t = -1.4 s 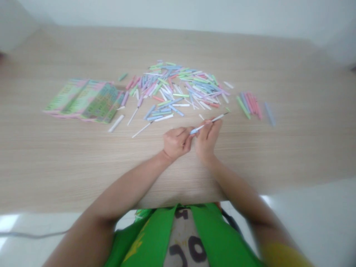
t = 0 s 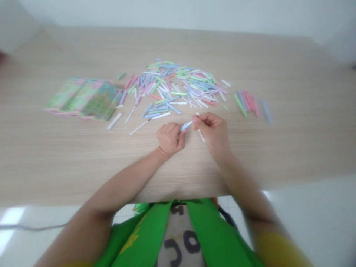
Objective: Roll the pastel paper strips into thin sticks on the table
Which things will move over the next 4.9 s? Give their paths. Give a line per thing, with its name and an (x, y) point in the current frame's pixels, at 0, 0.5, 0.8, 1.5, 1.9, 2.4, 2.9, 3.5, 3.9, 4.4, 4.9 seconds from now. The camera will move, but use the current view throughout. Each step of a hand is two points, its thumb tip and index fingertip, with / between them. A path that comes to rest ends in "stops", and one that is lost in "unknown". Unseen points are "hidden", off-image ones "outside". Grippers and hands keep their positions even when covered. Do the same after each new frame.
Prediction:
light blue pen barrel: (184, 129) (188, 121) (183, 131) (190, 148) (199, 128) (195, 137) (197, 139) (191, 132) (185, 134) (182, 133) (175, 143)
thin white pen refill: (190, 124) (192, 114) (199, 111) (215, 118) (226, 133) (217, 147) (215, 147) (193, 106) (180, 100) (186, 113) (216, 148)
left hand: (187, 130)/(184, 129) (189, 122)/(195, 116) (195, 101)/(194, 121) (222, 121)/(194, 122) (214, 133)/(198, 122) (209, 146)/(206, 116) (209, 143)/(208, 106) (202, 113)/(173, 67) (194, 116)/(172, 68) (193, 128)/(163, 81) (183, 147)/(174, 131)
right hand: (191, 114)/(196, 123) (185, 100)/(189, 109) unknown

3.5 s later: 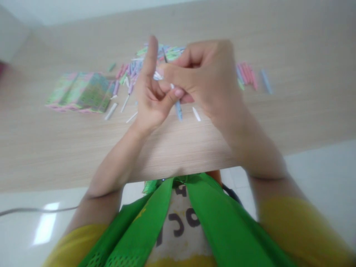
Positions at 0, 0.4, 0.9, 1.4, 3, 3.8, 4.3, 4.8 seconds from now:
light blue pen barrel: (177, 106) (171, 108) (169, 109) (165, 120) (175, 120) (148, 112) (147, 113) (150, 112)
thin white pen refill: (169, 73) (154, 67) (164, 81) (197, 95) (179, 115) (153, 109) (151, 110) (156, 110)
left hand: (182, 81)/(147, 37) (169, 81)/(146, 38) (176, 100)/(141, 55) (175, 126)/(159, 106) (175, 120)/(178, 114) (154, 109)/(152, 116) (153, 109)/(149, 116) (157, 109)/(154, 116)
right hand: (160, 67)/(174, 84) (132, 49)/(160, 80) (150, 60)/(162, 79) (181, 94)/(177, 95) (174, 118)/(182, 120) (206, 86)/(206, 86) (221, 77)/(220, 80) (217, 64)/(216, 70)

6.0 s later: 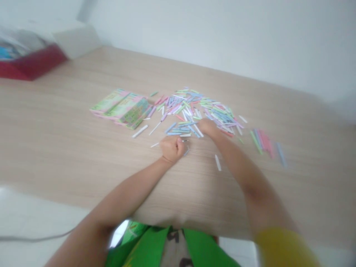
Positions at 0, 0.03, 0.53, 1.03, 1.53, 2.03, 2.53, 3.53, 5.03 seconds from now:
light blue pen barrel: hidden hidden hidden hidden (184, 144) (187, 151) (186, 151) (186, 154) (187, 156)
thin white pen refill: (184, 140) (184, 140) (184, 137) (192, 142) (198, 147) (204, 159) (205, 161) stops
white pen cap tube: (218, 162) (218, 162) (218, 162) (218, 162) (217, 159) (214, 158) (213, 164) (211, 163) (210, 162)
left hand: (181, 138)/(179, 148) (181, 138)/(179, 148) (180, 136)/(179, 146) (183, 132)/(179, 137) (196, 149)/(198, 147) (198, 158)/(204, 159) (199, 160)/(206, 160) (203, 163)/(202, 163) (205, 163)/(201, 164)
right hand: (197, 126)/(198, 126) (197, 126)/(197, 127) (198, 134)/(198, 133) (199, 138)/(200, 137) (213, 161)/(212, 167) (218, 158)/(214, 171) (217, 161)/(213, 164) (212, 160)/(211, 164) (209, 160)/(210, 164)

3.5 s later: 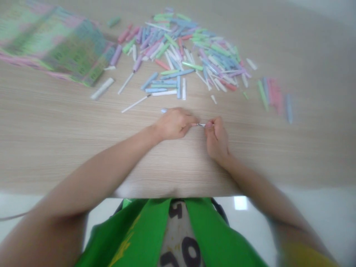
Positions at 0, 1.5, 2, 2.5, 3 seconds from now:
light blue pen barrel: (175, 116) (175, 119) (196, 125) (164, 79) (152, 77)
thin white pen refill: (196, 125) (197, 125) (208, 125) (165, 57) hidden
left hand: (197, 125)/(196, 127) (198, 126)/(194, 128) (215, 120)/(209, 126) (169, 11)/(188, 76) unknown
right hand: (208, 122)/(206, 126) (204, 121)/(205, 127) (221, 117)/(216, 124) (229, 115)/(223, 119) (236, 108)/(231, 110)

